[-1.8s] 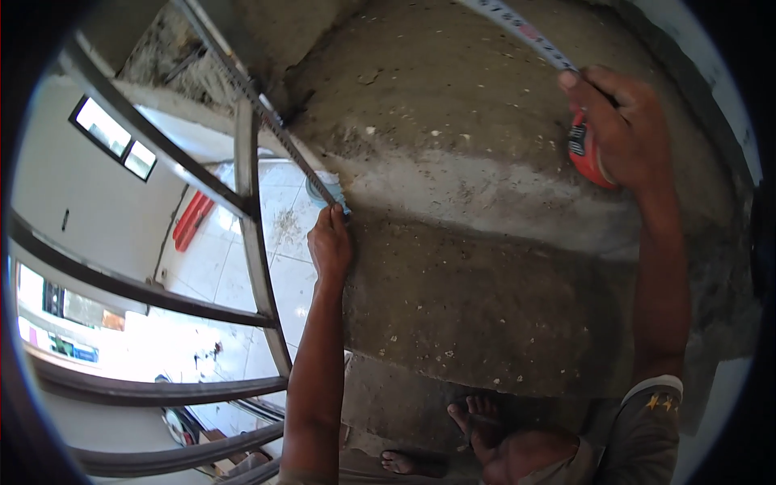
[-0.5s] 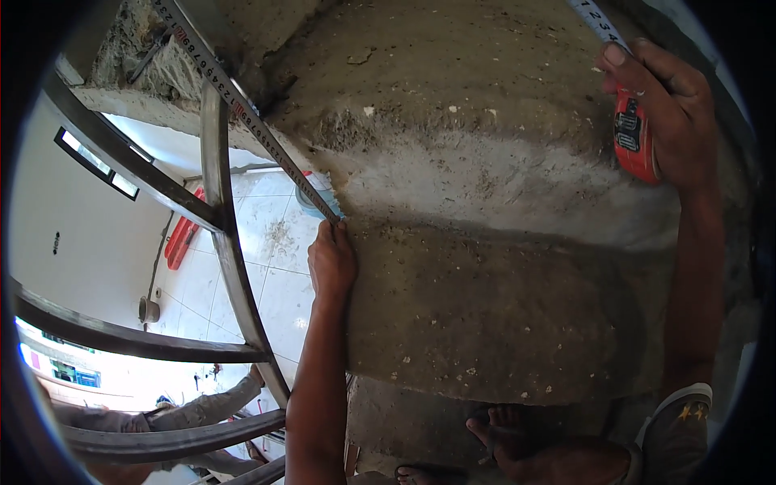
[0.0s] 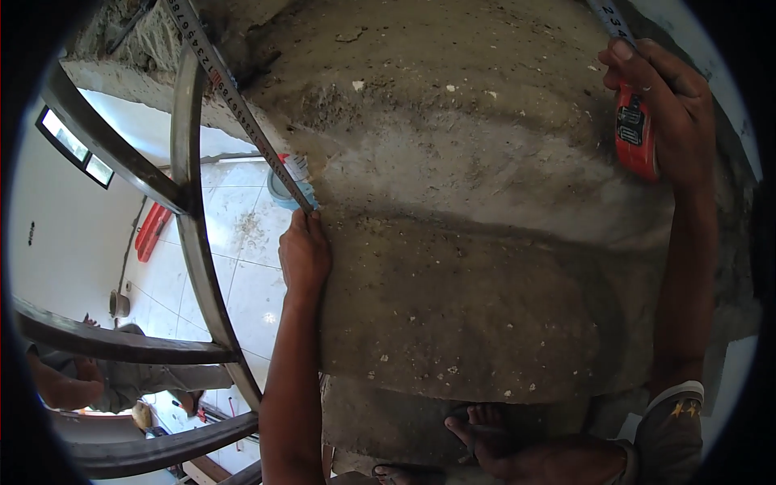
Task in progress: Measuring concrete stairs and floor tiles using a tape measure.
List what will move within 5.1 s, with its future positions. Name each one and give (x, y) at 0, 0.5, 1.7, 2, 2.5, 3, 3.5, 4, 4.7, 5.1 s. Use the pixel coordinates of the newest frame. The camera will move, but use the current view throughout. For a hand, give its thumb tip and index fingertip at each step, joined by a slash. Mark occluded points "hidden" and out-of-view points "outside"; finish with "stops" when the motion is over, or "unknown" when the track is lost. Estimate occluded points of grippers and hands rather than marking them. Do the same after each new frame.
right hand: (620, 51)/(606, 58) (621, 56)/(607, 57) (620, 55)/(608, 62) (620, 56)/(608, 65) (620, 55)/(609, 68) (617, 60)/(611, 77) stops

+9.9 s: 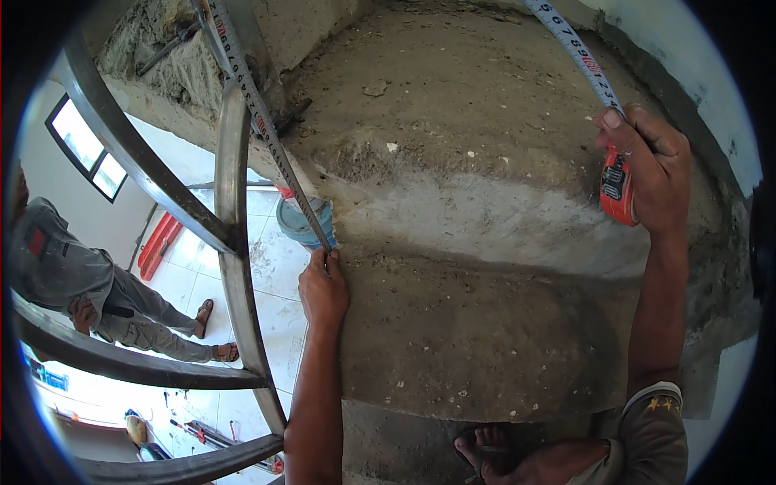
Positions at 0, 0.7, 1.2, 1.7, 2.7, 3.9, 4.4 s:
right hand: (608, 117)/(603, 129) (608, 117)/(601, 127) (610, 117)/(602, 127) (610, 113)/(604, 123) (620, 109)/(611, 101) (616, 111)/(608, 109) (617, 111)/(608, 108)

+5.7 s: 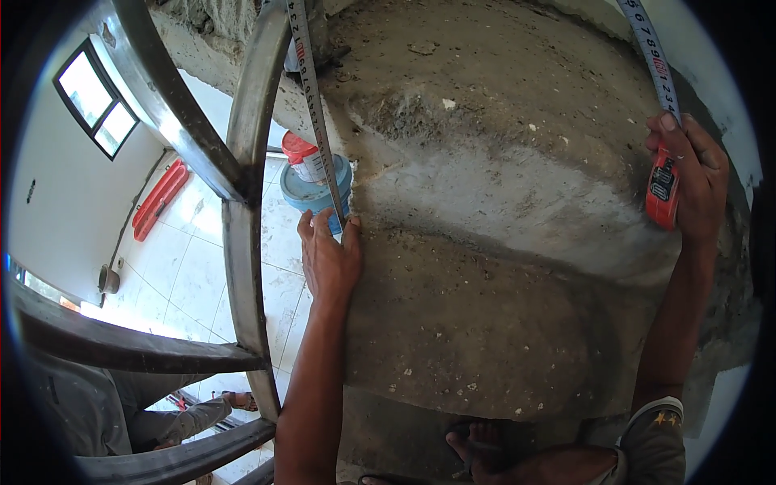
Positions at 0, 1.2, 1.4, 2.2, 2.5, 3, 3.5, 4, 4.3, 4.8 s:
left hand: (349, 218)/(324, 208) (343, 219)/(340, 219) (345, 220)/(341, 221) (347, 218)/(341, 219) (345, 217)/(342, 220) (353, 213)/(339, 222) (356, 217)/(332, 218) (356, 218)/(323, 214) stops

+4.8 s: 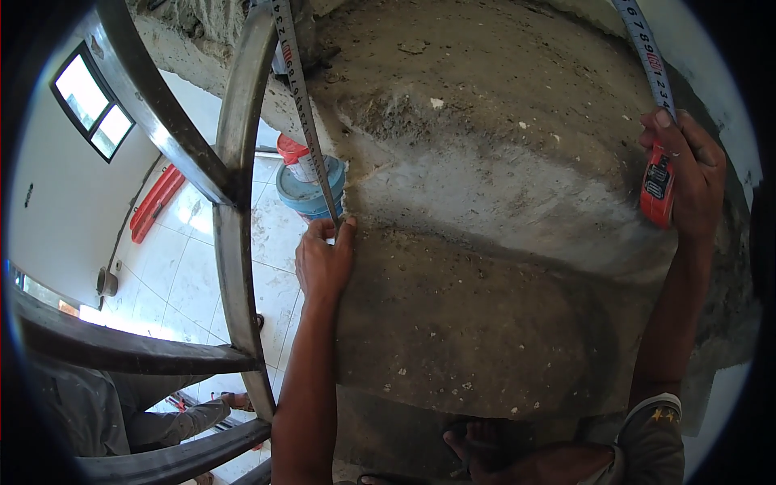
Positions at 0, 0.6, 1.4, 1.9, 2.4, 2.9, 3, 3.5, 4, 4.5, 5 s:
red tape measure: (657, 184) (659, 185) (658, 185) (657, 185) (656, 184) (657, 185) (657, 185) (657, 185) (657, 185) (655, 184) (614, 192)
left hand: (349, 223)/(319, 221) (346, 223)/(329, 230) (339, 219)/(334, 226) (341, 220)/(334, 227) (339, 219)/(333, 227) (341, 219)/(333, 226) (343, 220)/(335, 227) (339, 220)/(333, 226) (343, 222)/(334, 226) (338, 223)/(332, 225) (335, 225)/(328, 228)
right hand: (659, 115)/(647, 114) (660, 116)/(647, 115) (660, 115)/(647, 114) (659, 114)/(647, 116) (659, 117)/(647, 114) (659, 117)/(647, 118) (658, 117)/(646, 118) (658, 115)/(646, 117) (659, 116)/(646, 116) (657, 115)/(645, 116) (650, 119)/(650, 148)

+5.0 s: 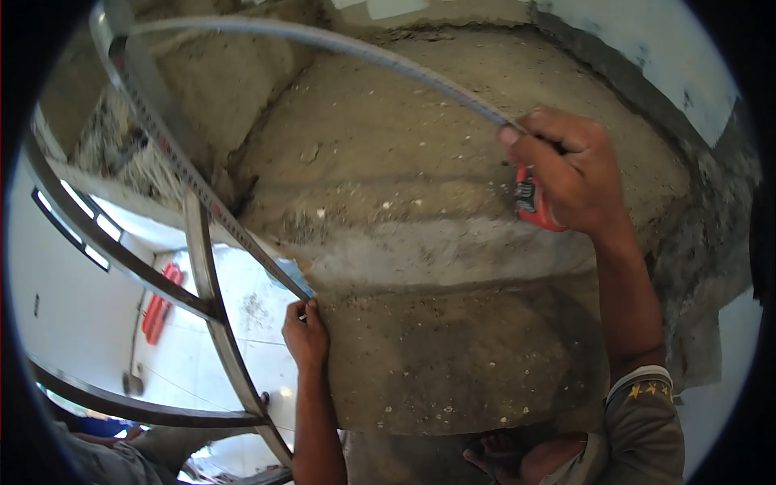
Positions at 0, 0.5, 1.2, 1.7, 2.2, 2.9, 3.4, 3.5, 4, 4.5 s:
red tape measure: (531, 200) (506, 215) (501, 243) (491, 238) (492, 228) (502, 227) (507, 225) (507, 226) (500, 220) (526, 216)
left hand: (313, 300)/(310, 303) (311, 300)/(309, 305) (314, 297)/(311, 307) (308, 299)/(307, 309) (305, 296)/(307, 306) (311, 299)/(311, 312) (310, 298)/(312, 311) (310, 298)/(311, 308) (310, 297)/(311, 307) (294, 333)/(299, 332)
right hand: (515, 131)/(533, 154) (506, 143)/(529, 160) (509, 147)/(529, 161) (509, 145)/(528, 164) (507, 142)/(528, 165) (506, 143)/(530, 167) (509, 146)/(526, 164) (509, 146)/(526, 163) (508, 142)/(529, 162) (546, 146)/(558, 159)

